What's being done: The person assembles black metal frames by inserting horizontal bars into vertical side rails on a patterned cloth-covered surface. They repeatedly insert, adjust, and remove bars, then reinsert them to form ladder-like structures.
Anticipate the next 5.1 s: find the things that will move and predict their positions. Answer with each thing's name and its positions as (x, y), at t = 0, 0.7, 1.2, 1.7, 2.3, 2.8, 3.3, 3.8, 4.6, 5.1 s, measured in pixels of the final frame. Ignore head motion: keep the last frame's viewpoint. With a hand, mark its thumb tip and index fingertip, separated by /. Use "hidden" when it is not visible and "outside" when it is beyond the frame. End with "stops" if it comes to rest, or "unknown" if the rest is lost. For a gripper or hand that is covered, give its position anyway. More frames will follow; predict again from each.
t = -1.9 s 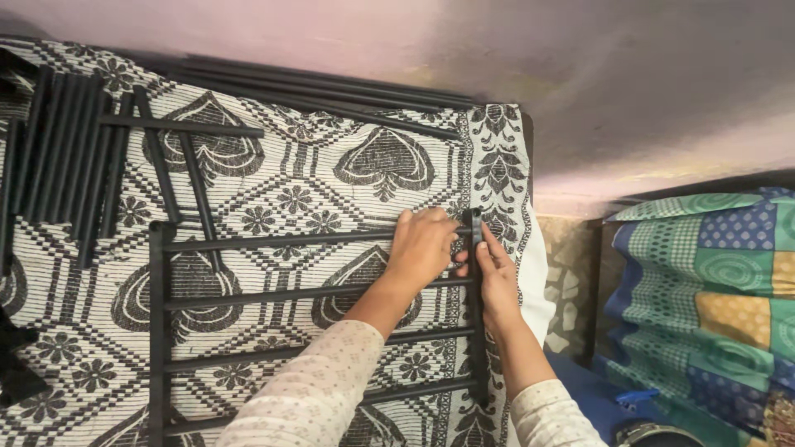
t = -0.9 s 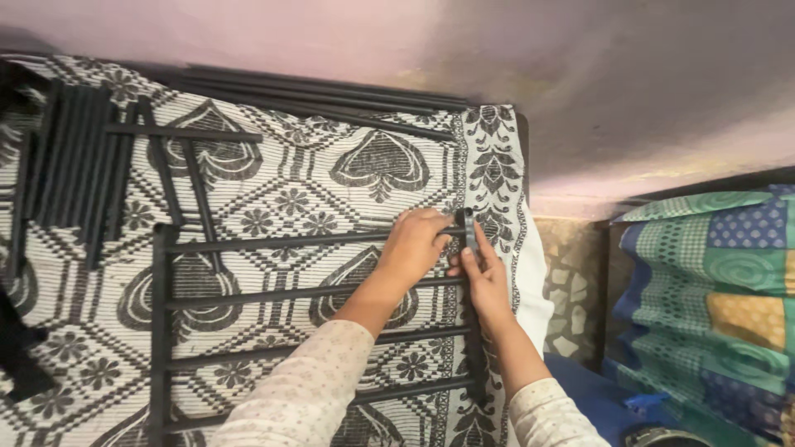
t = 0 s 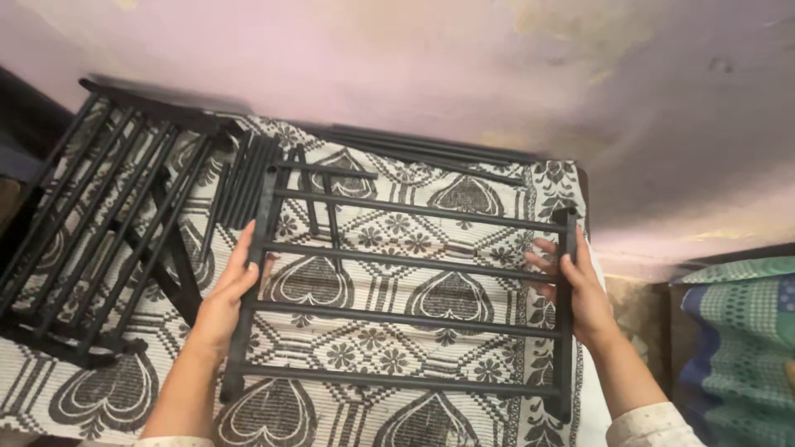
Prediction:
black four-bar ladder frame: (405, 289) (397, 274) (402, 268) (405, 291) (421, 314) (465, 313) (442, 324) (422, 291) (210, 256) (134, 214)
left hand: (255, 270)/(251, 229) (246, 240)/(238, 194) (246, 215)/(238, 170) (205, 216)/(267, 255) (244, 257)/(307, 272) (232, 220)/(296, 223) (221, 235)/(301, 252) outside/(145, 274) outside/(6, 331) outside
right hand: (567, 257)/(575, 226) (615, 229)/(605, 193) (630, 242)/(642, 201) (670, 241)/(615, 256) (670, 271)/(619, 291) (762, 245)/(653, 276) (675, 256)/(658, 296) (717, 238)/(605, 237) (363, 195)/(369, 173) (224, 103)/(225, 84)

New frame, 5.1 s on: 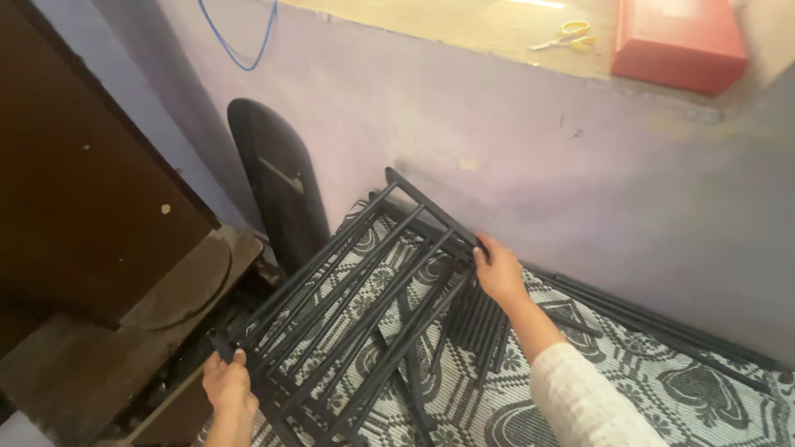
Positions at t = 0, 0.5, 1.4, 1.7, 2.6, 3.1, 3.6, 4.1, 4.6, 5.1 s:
black side rail: (410, 360) (410, 360) (459, 445) outside outside (540, 354) (578, 349) (651, 386) (659, 385) (624, 375)
black side rail: (383, 358) (402, 383) (444, 438) outside outside stops
long black rod: (652, 335) (652, 335) (652, 335) (652, 335) (652, 335) (662, 355) outside outside outside outside
left hand: (240, 351)/(228, 343) (355, 377)/(317, 334) (387, 406)/(400, 352) (413, 412)/(416, 354) outside (512, 369)/(508, 366) (537, 348)/(534, 348) (584, 367)/(581, 368) (595, 374)/(585, 361) (565, 370)/(563, 361)
right hand: (475, 250)/(478, 234) (424, 403)/(429, 388) outside outside outside (665, 367)/(669, 347) outside/(709, 445) outside outside outside

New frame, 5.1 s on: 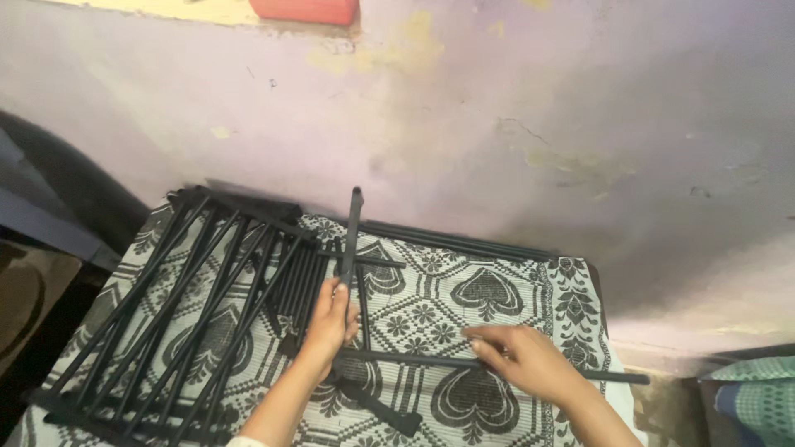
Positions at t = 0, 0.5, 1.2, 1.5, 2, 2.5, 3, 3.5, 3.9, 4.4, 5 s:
black side rail: (345, 276) (341, 291) (349, 290) (344, 287) (347, 291) (345, 300) (350, 302) (352, 296) (356, 313) (340, 337) (332, 340)
long black rod: (487, 365) (465, 370) (464, 366) (463, 364) (461, 392) (471, 411) (472, 418) (479, 406) (482, 433) (397, 433) (371, 433)
long black rod: (453, 243) (453, 243) (458, 248) (478, 257) (465, 315) (486, 344) (492, 350) (501, 353) (503, 370) (457, 395) (454, 401)
long black rod: (458, 240) (458, 240) (467, 249) (479, 257) (459, 327) (461, 333) (461, 333) (461, 333) (461, 333) (453, 329) (470, 334)
long black rod: (463, 237) (463, 237) (473, 247) (482, 256) (459, 317) (468, 317) stops
left hand: (345, 288)/(352, 282) (338, 305)/(341, 299) (346, 304)/(351, 297) (340, 298)/(346, 292) (342, 305)/(346, 297) (340, 311)/(351, 307) (345, 312)/(357, 308) (349, 307)/(359, 302) (351, 318)/(361, 324) (348, 313)/(347, 322) (335, 315)/(342, 332)
right hand: (474, 347)/(463, 332) (469, 258)/(463, 233) (453, 259)/(453, 240) (460, 264)/(460, 243) (451, 316)/(439, 298) (460, 347)/(450, 325) (468, 350)/(457, 329) (465, 349)/(456, 329) (454, 363)/(447, 351) (411, 328)/(410, 315) (427, 332)/(421, 313)

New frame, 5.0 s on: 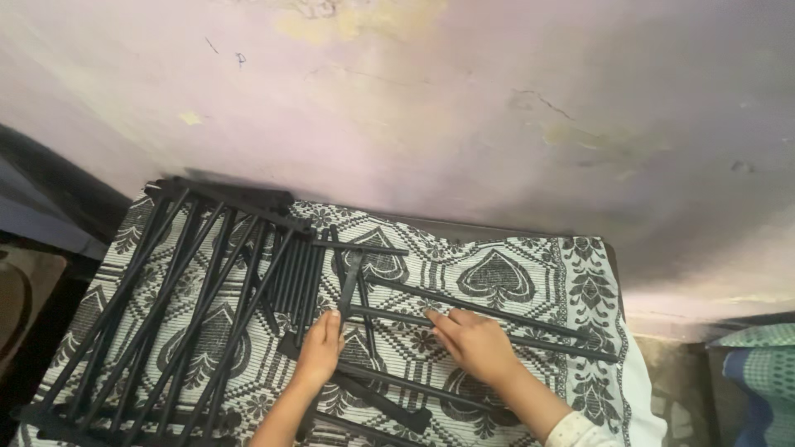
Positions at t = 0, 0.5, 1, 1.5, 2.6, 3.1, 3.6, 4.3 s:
black side rail: (333, 338) (344, 348) (345, 356) (341, 352) (339, 341) (340, 351) (339, 352) (188, 368)
black side rail: (354, 387) (354, 387) (354, 387) (354, 387) (354, 387) (354, 387) (354, 387) (336, 379)
long black rod: (379, 435) outside outside outside hidden hidden hidden (371, 390)
long black rod: (466, 401) (477, 430) (486, 412) (481, 415) (449, 417) (424, 437) (461, 432) (352, 328)
long black rod: (482, 334) (501, 351) (516, 345) (507, 365) (480, 369) (482, 396) (494, 378) (342, 274)
long black rod: (476, 308) (476, 308) (476, 308) (476, 308) (489, 308) (500, 310) (505, 325) (322, 222)
left hand: (335, 312)/(343, 328) (344, 317)/(354, 338) (351, 319)/(358, 336) (348, 313)/(355, 328) (348, 306)/(355, 331) (351, 314)/(354, 340) (356, 313)/(355, 343) (185, 300)/(199, 331)
right hand: (435, 331)/(428, 310) (451, 350)/(440, 329) (458, 345)/(449, 324) (437, 353)/(432, 339) (446, 307)/(432, 285) (456, 310)/(442, 289) (443, 313)/(434, 298) (368, 439)/(361, 419)

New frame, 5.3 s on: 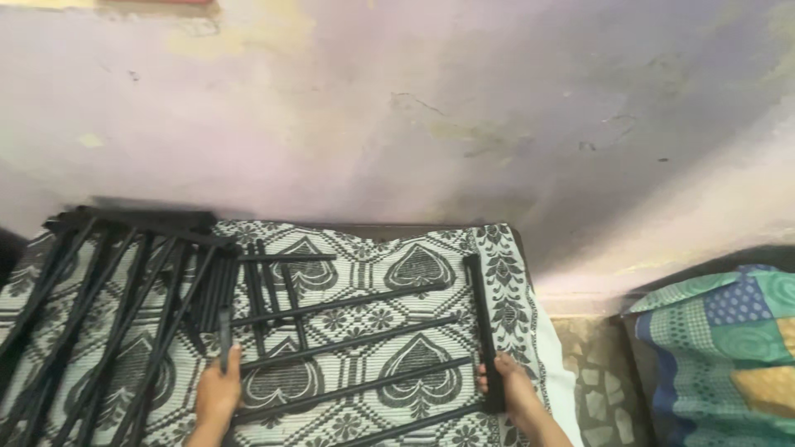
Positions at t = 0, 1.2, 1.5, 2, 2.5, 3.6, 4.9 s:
black side rail: (484, 333) (479, 344) (480, 343) (482, 350) (480, 353) (476, 358) (469, 347)
long black rod: (385, 435) (414, 376) (427, 350) stops
left hand: (238, 344)/(235, 367) (427, 297)/(431, 286) (426, 297)/(428, 286) (424, 295)/(426, 284) (427, 302)/(429, 292) (432, 340)/(436, 331) (440, 377)/(443, 366)
right hand: (495, 360)/(483, 356) (473, 319)/(466, 309) (475, 317)/(468, 307) (468, 324)/(469, 302) (469, 331)/(471, 308) (466, 326)/(457, 321) (476, 360)/(470, 346)

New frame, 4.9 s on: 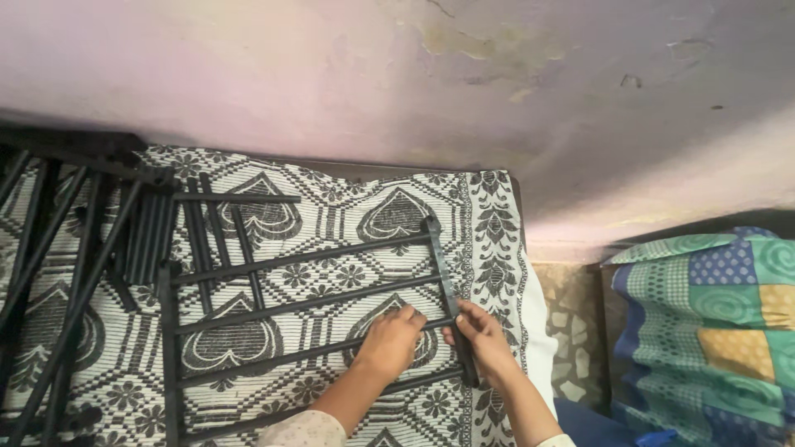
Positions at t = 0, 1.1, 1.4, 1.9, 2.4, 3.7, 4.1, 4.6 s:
long black rod: (325, 409) (337, 401) (341, 402) (345, 408) (347, 418) (334, 359) stops
left hand: (418, 337)/(422, 325) (435, 384)/(428, 367) (434, 376)/(433, 370) (438, 374)/(441, 362) (440, 377)/(439, 365) (403, 253)/(408, 241) (404, 253)/(410, 240) (393, 344)/(391, 314)
right hand: (459, 318)/(453, 302) (468, 343)/(461, 327) (471, 344)/(464, 327) (474, 345)/(466, 328) (471, 343)/(467, 326) (438, 259)/(441, 237) (437, 260)/(436, 237) (464, 309)/(459, 298)

